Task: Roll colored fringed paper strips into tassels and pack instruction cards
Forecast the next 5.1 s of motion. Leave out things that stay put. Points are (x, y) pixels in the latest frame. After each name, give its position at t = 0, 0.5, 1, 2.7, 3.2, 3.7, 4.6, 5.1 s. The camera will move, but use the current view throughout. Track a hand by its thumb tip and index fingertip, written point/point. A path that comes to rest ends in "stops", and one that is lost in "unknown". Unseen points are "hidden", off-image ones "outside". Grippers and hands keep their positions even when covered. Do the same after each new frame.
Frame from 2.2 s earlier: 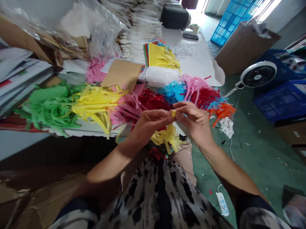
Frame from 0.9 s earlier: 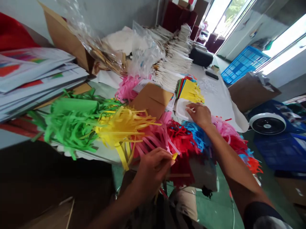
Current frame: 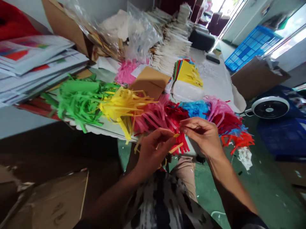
yellow paper tassel: (172, 144) (177, 160) (176, 171) (204, 145) (223, 104) (219, 105) stops
yellow fringed paper strip: (122, 106) (122, 106) (122, 106) (122, 106) (122, 106) (122, 106) (115, 101) (136, 89)
left hand: (177, 138)/(174, 138) (194, 164)/(193, 165) (197, 173)/(200, 174) (193, 164)/(188, 168) (112, 123)/(112, 120) (109, 117)/(114, 103) (111, 111)/(110, 103) (111, 111)/(117, 107)
right hand: (182, 130)/(182, 124) (199, 164)/(200, 162) (203, 174)/(199, 171) (236, 138)/(227, 136) (206, 118)/(206, 109) (95, 226)/outside (113, 109)/(124, 111) (144, 68)/(152, 74)

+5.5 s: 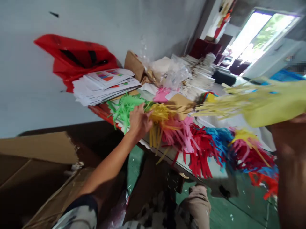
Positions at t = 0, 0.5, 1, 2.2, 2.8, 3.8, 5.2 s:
yellow fringed paper strip: (192, 126) (257, 183) (255, 202) (247, 195) (237, 179) (225, 184) (222, 180)
left hand: (154, 117)/(154, 114) (276, 201)/(279, 193) (285, 222)/(288, 214) (241, 192)/(229, 179) (222, 176)/(229, 179) (218, 192)/(233, 193) (214, 172)/(210, 173)

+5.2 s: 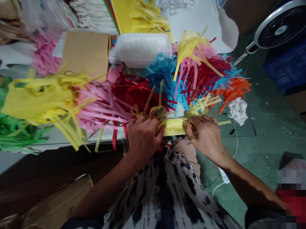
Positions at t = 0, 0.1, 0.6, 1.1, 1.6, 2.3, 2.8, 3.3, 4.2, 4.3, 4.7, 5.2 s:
yellow fringed paper strip: (174, 127) (174, 126) (173, 125) (181, 122) (182, 121) (181, 126) (176, 127) (176, 132) (192, 129) (197, 129) (218, 116) (184, 120)
left hand: (163, 125)/(157, 130) (163, 125)/(158, 128) (162, 122)/(158, 123) (165, 127)/(173, 129) (172, 142)/(179, 130) (167, 145)/(178, 136) (163, 144)/(170, 136) (167, 145)/(174, 142) unknown
right hand: (185, 123)/(189, 126) (185, 123)/(189, 126) (186, 121)/(189, 124) (197, 118)/(198, 115) (192, 139)/(187, 131) (196, 146)/(188, 138) (178, 147)/(174, 133) (185, 143)/(178, 138) (245, 144)/(297, 114) (213, 165)/(302, 132) (245, 122)/(247, 97) (224, 124)/(223, 110)

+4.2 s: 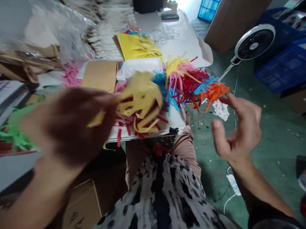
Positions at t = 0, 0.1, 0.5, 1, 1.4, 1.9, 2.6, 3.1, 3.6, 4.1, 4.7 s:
yellow fringed paper strip: (168, 113) (168, 110) (184, 104) (171, 115) (179, 126) (172, 129) (173, 124) (172, 128) (173, 127) (177, 126) (168, 127)
right hand: (208, 123)/(223, 96) (185, 137)/(207, 100) (204, 107)/(200, 91) (203, 117)/(195, 104) (204, 142)/(195, 122) (186, 135)/(177, 129) unknown

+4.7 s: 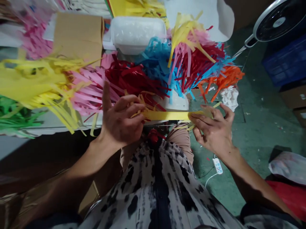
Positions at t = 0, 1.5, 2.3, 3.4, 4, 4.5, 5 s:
left hand: (145, 118)/(151, 121) (163, 113)/(159, 116) (153, 117)/(159, 119) (166, 113)/(164, 114) (161, 110)/(159, 111) (166, 114)/(163, 117) (172, 120)/(170, 120)
right hand: (195, 125)/(187, 120) (188, 115)/(189, 115) (194, 121)/(187, 116) (176, 115)/(177, 115) (180, 113)/(179, 111) (173, 112)/(172, 116) (178, 115)/(174, 118)

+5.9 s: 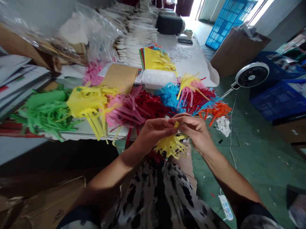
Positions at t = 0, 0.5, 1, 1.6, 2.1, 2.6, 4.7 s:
yellow fringed paper strip: (171, 142) (160, 132) (126, 112) (124, 122) (128, 132) (130, 131) (181, 79)
left hand: (180, 130)/(174, 132) (162, 122)/(159, 123) (120, 98)/(115, 100) (125, 110)/(120, 107) (139, 117)/(137, 118) (141, 120)/(139, 121) (100, 130)/(103, 130)
right hand: (175, 124)/(171, 123) (166, 100)/(160, 100) (161, 82)/(161, 82) (159, 80)/(159, 80) (137, 114)/(135, 113) (140, 120)/(138, 119) (180, 94)/(177, 83)

